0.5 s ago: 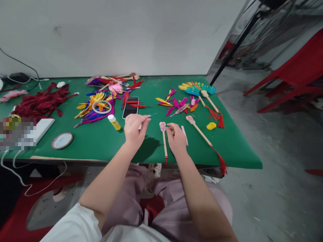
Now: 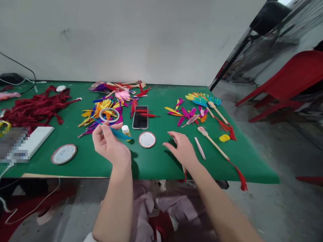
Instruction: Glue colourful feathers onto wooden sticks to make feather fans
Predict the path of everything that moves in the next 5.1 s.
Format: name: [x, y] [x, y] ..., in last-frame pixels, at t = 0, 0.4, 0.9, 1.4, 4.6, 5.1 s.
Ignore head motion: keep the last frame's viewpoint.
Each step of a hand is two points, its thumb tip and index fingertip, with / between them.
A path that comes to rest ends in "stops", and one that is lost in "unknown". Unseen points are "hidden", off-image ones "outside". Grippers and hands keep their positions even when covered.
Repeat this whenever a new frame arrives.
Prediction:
blue feather: [120, 134] [113, 134] [110, 136] [113, 137] [147, 200] [150, 162]
yellow glue stick: [127, 132] [127, 132] [127, 132] [129, 130] [162, 193] [167, 156]
small round white disc with red rim: [147, 140] [150, 136] [154, 122] [160, 121] stops
right hand: [163, 143]/[166, 134] [146, 144]/[147, 130] [140, 129]/[142, 114] [125, 135]/[128, 132] [144, 197]/[157, 199] [146, 160]/[156, 161]

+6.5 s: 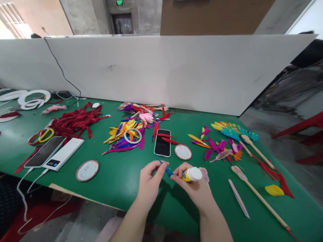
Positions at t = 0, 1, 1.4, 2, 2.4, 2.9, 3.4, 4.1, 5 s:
blue feather: [168, 171] [169, 183] [163, 177] [168, 180] [169, 181] [165, 185] [157, 181] [180, 171] [223, 182]
yellow glue stick: [191, 175] [186, 182] [198, 179] [206, 183] [200, 181] [186, 176] [245, 169] [270, 192] [313, 208]
wooden stick with pink head and red tassel: [204, 175] [204, 175] [209, 190] [214, 207] [205, 207] [190, 198] [216, 215] stops
left hand: [164, 163]/[167, 166] [166, 166]/[167, 166] [157, 161]/[157, 159] [163, 163]/[162, 162] [165, 163]/[164, 162] [163, 163]/[165, 162] [160, 153]/[163, 152] [182, 171]/[184, 174] [223, 189]/[228, 192]
right hand: [171, 175]/[179, 179] [169, 185]/[177, 187] [184, 177]/[187, 181] [206, 190]/[203, 183] [201, 188]/[197, 184] [186, 181]/[185, 180] [264, 172]/[222, 153] [322, 212]/[240, 159] outside

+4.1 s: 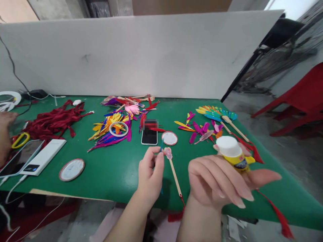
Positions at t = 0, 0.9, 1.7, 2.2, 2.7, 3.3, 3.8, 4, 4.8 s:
blue feather: [161, 152] [200, 155] [206, 160] [196, 156] [194, 154] [195, 151] stops
yellow glue stick: [233, 153] [271, 162] [230, 157] [208, 152] stops
left hand: [161, 151]/[165, 154] [199, 162]/[204, 163] [206, 166]/[207, 172] [196, 159]/[198, 155] [192, 158]/[197, 153] [190, 156]/[196, 148] stops
right hand: [272, 160]/[210, 129] [285, 146]/[278, 153] [244, 150]/[230, 151] [219, 147]/[208, 145] [217, 145]/[209, 146] [219, 146]/[210, 146] [215, 146]/[210, 146] stops

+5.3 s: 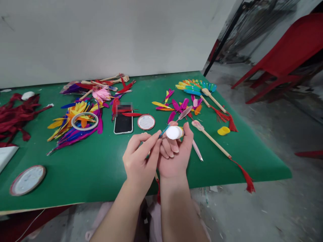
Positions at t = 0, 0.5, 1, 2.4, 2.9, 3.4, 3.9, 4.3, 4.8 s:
blue feather: [163, 132] [163, 132] [163, 132] [165, 134] [164, 134] [162, 134] [157, 135] [158, 136] [155, 139]
yellow glue stick: [175, 132] [174, 132] [174, 132] [174, 131] [173, 132] [170, 133] [166, 133] [170, 131] [169, 130]
right hand: [184, 123]/[175, 125] [184, 121]/[173, 125] [183, 122]/[173, 125] [185, 122]/[174, 126] [183, 123]/[175, 127] [181, 125]/[171, 127] [176, 123]/[167, 126] [177, 123]/[172, 129] [178, 121]/[173, 139]

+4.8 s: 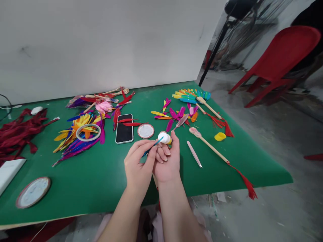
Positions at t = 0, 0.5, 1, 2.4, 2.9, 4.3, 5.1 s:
blue feather: [152, 147] [150, 138] [147, 137] hidden [176, 142] hidden hidden
yellow glue stick: [165, 138] [172, 136] [176, 137] [296, 157] [290, 156] [279, 154] [277, 153]
left hand: [154, 147]/[157, 143] [149, 143]/[151, 143] [148, 144]/[148, 139] [173, 142]/[175, 141] [173, 148]/[178, 141] [177, 145]/[179, 137] [178, 148]/[182, 141]
right hand: [173, 130]/[169, 146] [154, 137]/[172, 121] [166, 131]/[172, 124] [285, 147]/[291, 139] [279, 147]/[284, 138] [268, 145]/[275, 136] [267, 144]/[273, 136]

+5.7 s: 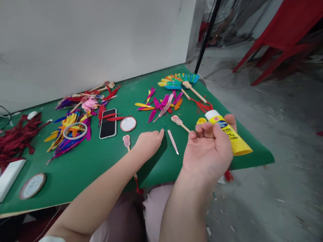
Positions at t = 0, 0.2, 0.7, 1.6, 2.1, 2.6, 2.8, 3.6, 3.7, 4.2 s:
yellow glue stick: [229, 133] [228, 133] [228, 133] [226, 133] [208, 125] [200, 125] [205, 125] [230, 131] [230, 131] [232, 129]
left hand: [158, 139]/[162, 130] [158, 139]/[163, 130] [159, 138]/[164, 130] [156, 136]/[161, 130] [155, 138]/[160, 128] [151, 142]/[159, 130] [151, 142]/[159, 131] [166, 131]/[167, 124] [163, 123]/[165, 119] [167, 115]/[172, 114]
right hand: [216, 125]/[229, 114] [216, 125]/[229, 116] [216, 125]/[228, 115] [215, 126]/[227, 115] [191, 116]/[207, 109] [173, 124]/[197, 105] [180, 120]/[201, 107] [211, 117]/[229, 114] [211, 117]/[229, 114] [214, 116]/[232, 113]

